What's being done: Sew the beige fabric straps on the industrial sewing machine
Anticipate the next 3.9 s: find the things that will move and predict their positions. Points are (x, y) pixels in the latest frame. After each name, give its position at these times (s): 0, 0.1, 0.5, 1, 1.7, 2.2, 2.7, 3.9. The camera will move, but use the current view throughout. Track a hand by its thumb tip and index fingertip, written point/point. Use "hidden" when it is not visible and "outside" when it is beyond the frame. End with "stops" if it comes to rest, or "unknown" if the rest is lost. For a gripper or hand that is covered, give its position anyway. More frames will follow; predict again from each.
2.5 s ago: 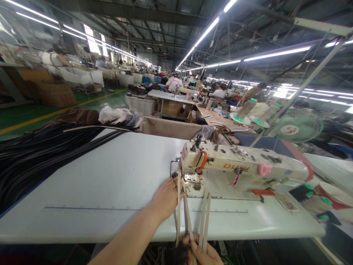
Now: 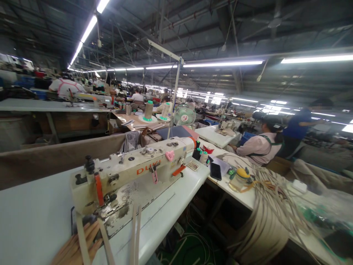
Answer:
beige fabric strap: hidden hidden hidden (111, 261) (113, 264) (113, 259) (109, 239) hidden
beige fabric strap: hidden hidden hidden (132, 246) (131, 246) (132, 242) (132, 242) (118, 255)
beige fabric strap: hidden hidden hidden (137, 245) (136, 244) (138, 241) (137, 243) (127, 242)

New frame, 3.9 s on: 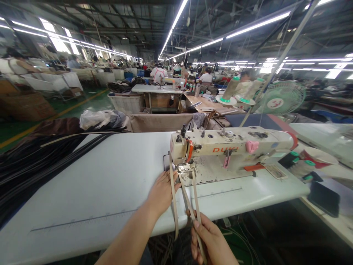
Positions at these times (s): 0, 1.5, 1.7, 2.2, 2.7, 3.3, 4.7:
beige fabric strap: (189, 205) (187, 204) (186, 204) (186, 205) (188, 212) (188, 210) (187, 207)
beige fabric strap: (196, 202) (193, 200) (194, 199) (194, 202) (196, 209) (197, 208) (195, 205)
right hand: (192, 217)/(187, 211) (190, 214)/(183, 216) (191, 217)/(183, 219) (191, 223)/(185, 224) (194, 231)/(187, 232) (196, 233)/(188, 234) (194, 230)/(186, 232)

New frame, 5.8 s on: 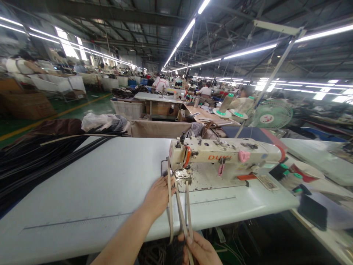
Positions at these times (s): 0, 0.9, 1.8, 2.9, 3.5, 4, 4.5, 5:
beige fabric strap: (181, 212) (181, 213) (181, 213) (182, 213) (179, 202) (176, 189) hidden hidden
beige fabric strap: (189, 211) (189, 212) (188, 211) (189, 212) (189, 211) (186, 210) (184, 207) (181, 206)
right hand: (187, 234)/(179, 239) (187, 236)/(179, 239) (186, 235)/(179, 239) (186, 234)/(179, 237) (193, 224)/(180, 238) (189, 225)/(180, 223) (187, 224)/(179, 219) (183, 214)/(178, 212)

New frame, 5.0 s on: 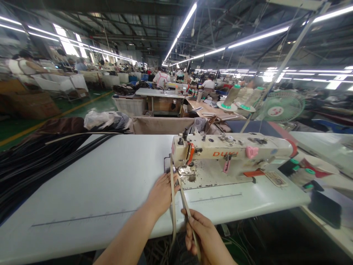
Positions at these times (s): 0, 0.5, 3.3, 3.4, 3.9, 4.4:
bunch of beige fabric straps: hidden hidden outside outside outside (324, 250)
left hand: (179, 185)/(181, 175) (179, 185)/(181, 176) (169, 190)/(176, 180) (169, 190)/(176, 181) (170, 191)/(177, 181) (169, 191)/(175, 184)
right hand: (188, 213)/(182, 210) (187, 207)/(181, 206) outside outside outside (319, 243)/(325, 247)

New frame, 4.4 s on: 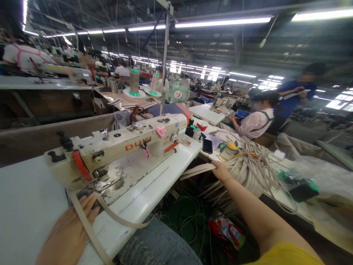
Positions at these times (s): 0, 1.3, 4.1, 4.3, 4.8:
bunch of beige fabric straps: (208, 168) (156, 217) (127, 232) (129, 228) (126, 224)
left hand: (91, 217)/(101, 202) (99, 210)/(100, 194) (102, 201)/(100, 190) stops
right hand: (207, 165)/(209, 166) (150, 216)/(167, 222) (126, 247)/(127, 233) (127, 244)/(130, 224) (124, 241)/(130, 218)

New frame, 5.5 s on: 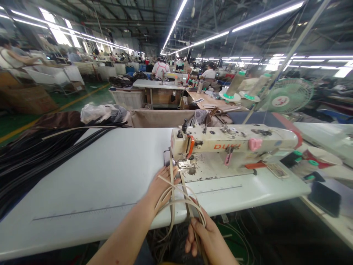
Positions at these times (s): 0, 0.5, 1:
bunch of beige fabric straps: (193, 206) (189, 198) (189, 195)
right hand: (190, 216)/(191, 199) (185, 204)/(185, 191) (184, 199)/(182, 191)

